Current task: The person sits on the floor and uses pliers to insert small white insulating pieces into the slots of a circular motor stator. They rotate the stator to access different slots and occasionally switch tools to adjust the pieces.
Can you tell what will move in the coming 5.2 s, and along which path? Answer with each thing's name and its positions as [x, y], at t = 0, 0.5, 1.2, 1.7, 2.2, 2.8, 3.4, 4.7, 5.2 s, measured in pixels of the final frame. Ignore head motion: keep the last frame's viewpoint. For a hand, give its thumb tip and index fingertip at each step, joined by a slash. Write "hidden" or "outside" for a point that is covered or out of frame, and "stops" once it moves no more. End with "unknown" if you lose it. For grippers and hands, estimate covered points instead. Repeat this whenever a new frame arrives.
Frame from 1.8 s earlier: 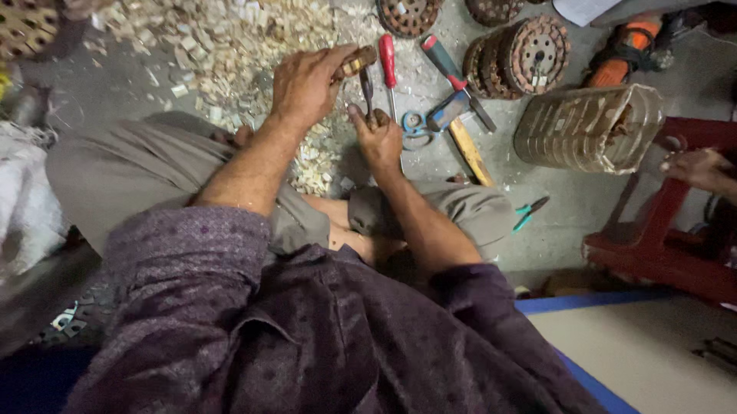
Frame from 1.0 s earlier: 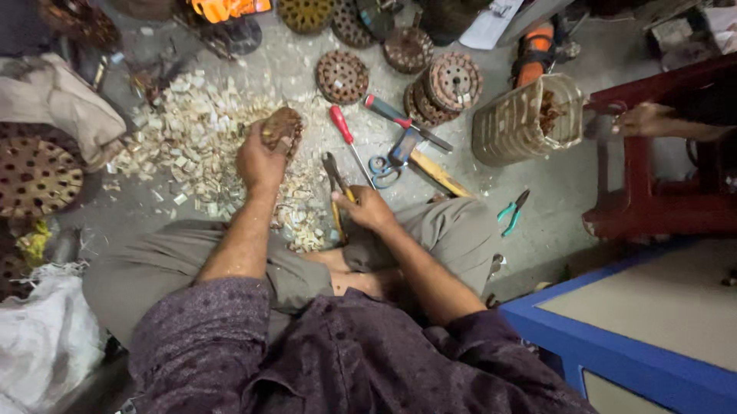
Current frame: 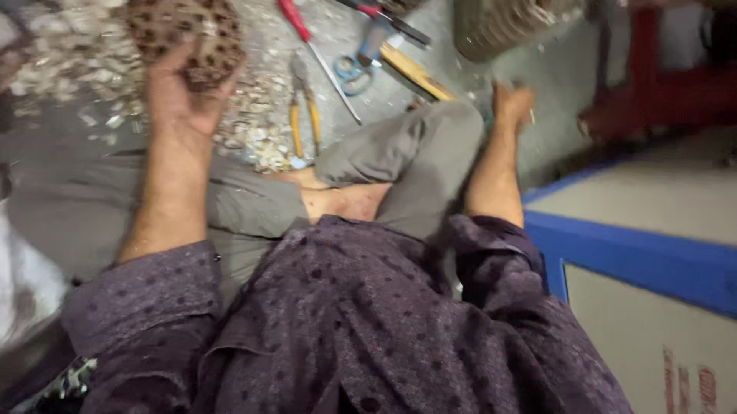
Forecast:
circular motor stator with copper coils: [187, 37] [203, 41] [222, 44] [235, 45] [240, 47] [222, 45] [233, 42] [234, 43] [253, 46]
teal-handled long-nose pliers: [489, 115] [494, 105] [328, 105] [319, 109] [319, 109] [283, 124] [318, 108] [323, 121] [322, 121]
left hand: [193, 43]/[188, 25] [207, 52]/[203, 30] [230, 58]/[205, 29] [244, 60]/[220, 27] [245, 65]/[226, 27] [221, 57]/[219, 30] [245, 57]/[223, 28] [240, 57]/[226, 31] [253, 63]/[238, 37]
right hand: [494, 82]/[517, 81] [467, 108]/[477, 114] [329, 118]/[331, 121] [319, 114]/[330, 133] [328, 116]/[336, 144] [298, 136]/[298, 162] [320, 127]/[340, 137] [326, 144]/[324, 151] [329, 129]/[343, 162]

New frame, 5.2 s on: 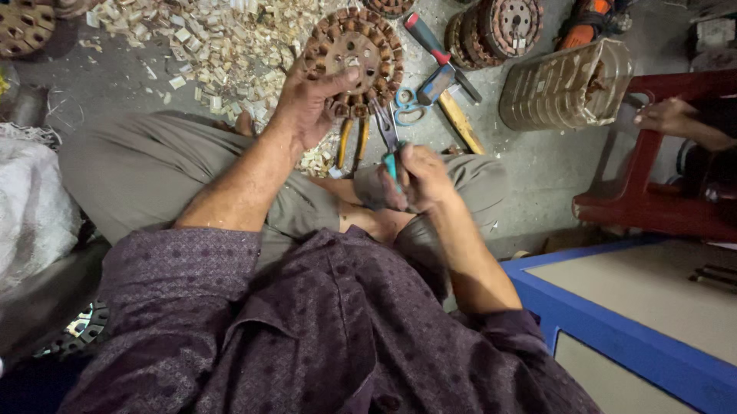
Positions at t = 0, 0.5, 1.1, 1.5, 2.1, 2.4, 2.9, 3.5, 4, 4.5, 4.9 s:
circular motor stator with copper coils: [354, 62] [354, 48] [342, 50] [357, 65] [365, 80] [352, 54] [347, 55] [357, 63] [370, 70] [343, 47] [353, 56]
teal-handled long-nose pliers: [390, 144] [379, 133] [402, 134] [403, 140] [387, 166] [368, 142] [394, 142] [394, 150] [387, 162] [394, 146] [393, 139]
left hand: [355, 77]/[337, 49] [333, 62]/[348, 37] [350, 71]/[324, 34] [361, 87]/[349, 44] [361, 94]/[358, 49] [351, 69]/[345, 39] [353, 72]/[334, 31] [360, 84]/[344, 39] [354, 72]/[357, 39] [348, 64]/[329, 36] [357, 79]/[334, 35]
right hand: [396, 153]/[393, 185] [397, 143]/[369, 169] [401, 149]/[403, 159] [398, 152]/[400, 170] [407, 156]/[402, 200] [377, 150]/[372, 182] [392, 156]/[390, 167] [415, 153]/[406, 185] [408, 156]/[396, 194] [391, 162]/[385, 166] [391, 151]/[390, 168]

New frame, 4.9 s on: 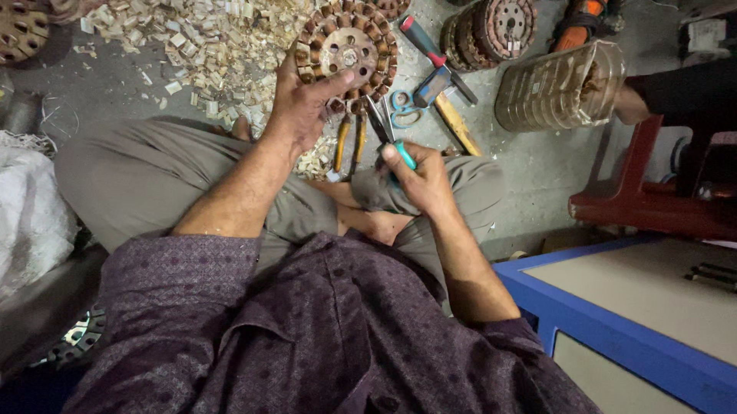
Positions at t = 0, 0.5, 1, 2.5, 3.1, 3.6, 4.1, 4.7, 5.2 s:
circular motor stator with copper coils: [347, 56] [347, 54] [351, 54] [351, 61] [345, 51] [335, 54] [327, 40] [348, 55] [357, 62]
teal-handled long-nose pliers: [388, 139] [383, 152] [371, 151] [380, 150] [368, 149] [362, 150] [356, 149] [390, 139] [384, 139]
left hand: [351, 79]/[327, 35] [346, 71]/[330, 37] [349, 76]/[328, 41] [351, 77]/[325, 39] [351, 69]/[331, 36] [339, 64]/[315, 23] [335, 48]/[312, 24] [353, 76]/[331, 33] [359, 80]/[331, 35]
right hand: [386, 151]/[385, 168] [392, 166]/[373, 175] [393, 152]/[369, 183] [400, 151]/[388, 184] [397, 150]/[372, 175] [360, 159]/[363, 183] [358, 166]/[345, 163] [389, 150]/[392, 174] [392, 146]/[381, 180]

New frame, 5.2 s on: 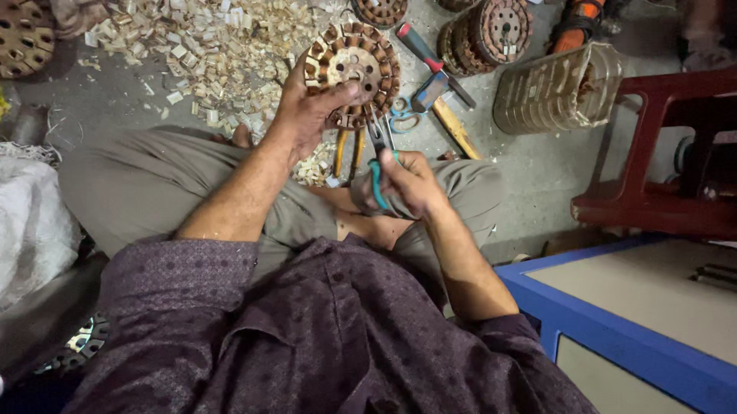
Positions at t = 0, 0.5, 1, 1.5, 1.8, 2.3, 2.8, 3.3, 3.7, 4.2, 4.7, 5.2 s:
circular motor stator with copper coils: [352, 75] [364, 86] [251, 50] [295, 47] [305, 45] [316, 48] [320, 48] [326, 49] [332, 55] [336, 66] [325, 59] [331, 58]
teal-handled long-nose pliers: [380, 148] [394, 173] [202, 139] [379, 55] [483, 52] [380, 127] [378, 128] [379, 129] [381, 130] [369, 139] [348, 136] [383, 139]
left hand: [354, 92]/[328, 49] [366, 101]/[368, 55] [268, 51]/[246, 40] [309, 55]/[290, 44] [317, 55]/[274, 46] [324, 64]/[303, 42] [327, 62]/[303, 40] [330, 66]/[281, 58] [335, 75]/[314, 49] [340, 86]/[316, 59] [334, 71]/[323, 49] [341, 78]/[309, 51]
right hand: [388, 155]/[378, 189] [410, 162]/[401, 212] [220, 161]/[237, 176] [408, 43]/[377, 47] [496, 64]/[480, 61] [385, 135]/[374, 144] [386, 135]/[375, 143] [385, 133]/[377, 142] [388, 137]/[378, 151] [390, 134]/[381, 165] [359, 154]/[347, 166] [384, 151]/[381, 161]

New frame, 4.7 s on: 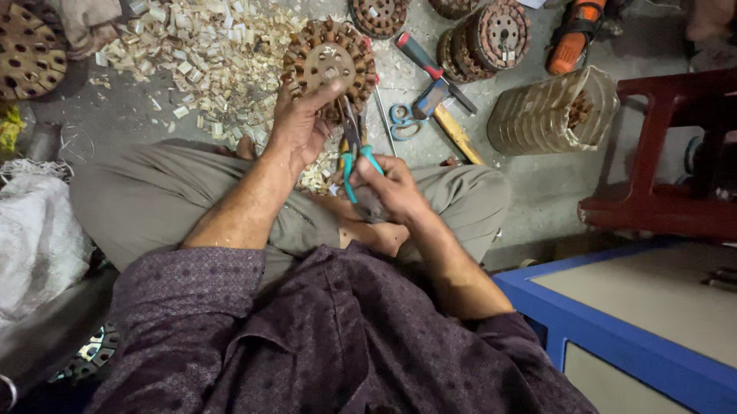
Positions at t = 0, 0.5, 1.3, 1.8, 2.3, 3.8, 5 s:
circular motor stator with copper coils: [329, 71] [336, 70] [352, 87] [339, 80] [341, 80] [335, 75] [342, 76]
teal-handled long-nose pliers: [354, 145] [388, 147] [380, 164] [357, 161] [385, 153] [390, 154] [358, 151]
left hand: [339, 83]/[327, 61] [345, 90]/[314, 64] [347, 109]/[324, 74] [343, 89]/[334, 71] [351, 92]/[326, 67] [340, 95]/[318, 67] [338, 83]/[332, 66]
right hand: [365, 162]/[353, 175] [390, 159]/[387, 168] [399, 161]/[394, 191] [363, 175]/[357, 192] [383, 169]/[389, 179] [387, 170]/[387, 178] [364, 160]/[354, 182]

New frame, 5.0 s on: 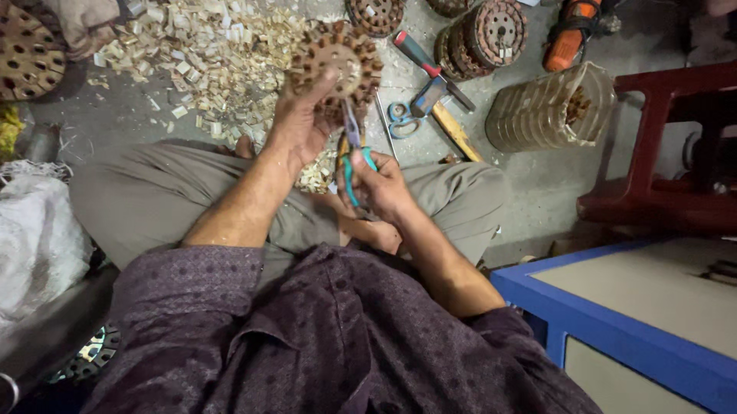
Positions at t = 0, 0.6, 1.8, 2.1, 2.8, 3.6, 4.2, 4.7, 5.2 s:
circular motor stator with copper coils: [336, 69] [334, 68] [345, 80] [345, 72] [327, 68] [337, 71] [344, 68] [338, 57] [315, 63]
teal-handled long-nose pliers: [354, 145] [379, 142] [379, 164] [376, 156] [369, 156] [364, 165] [368, 152] [392, 135] [386, 132]
left hand: [332, 76]/[327, 59] [339, 82]/[307, 43] [339, 97]/[327, 53] [327, 77]/[320, 55] [334, 81]/[317, 59] [340, 86]/[318, 59] [343, 91]/[319, 64] [338, 82]/[328, 49] [324, 76]/[300, 49]
right hand: [360, 154]/[350, 176] [377, 157]/[380, 169] [389, 168]/[387, 194] [376, 166]/[372, 188] [367, 170]/[360, 178] [381, 171]/[361, 191] [389, 153]/[378, 182] [380, 151]/[399, 154] [389, 153]/[401, 134]

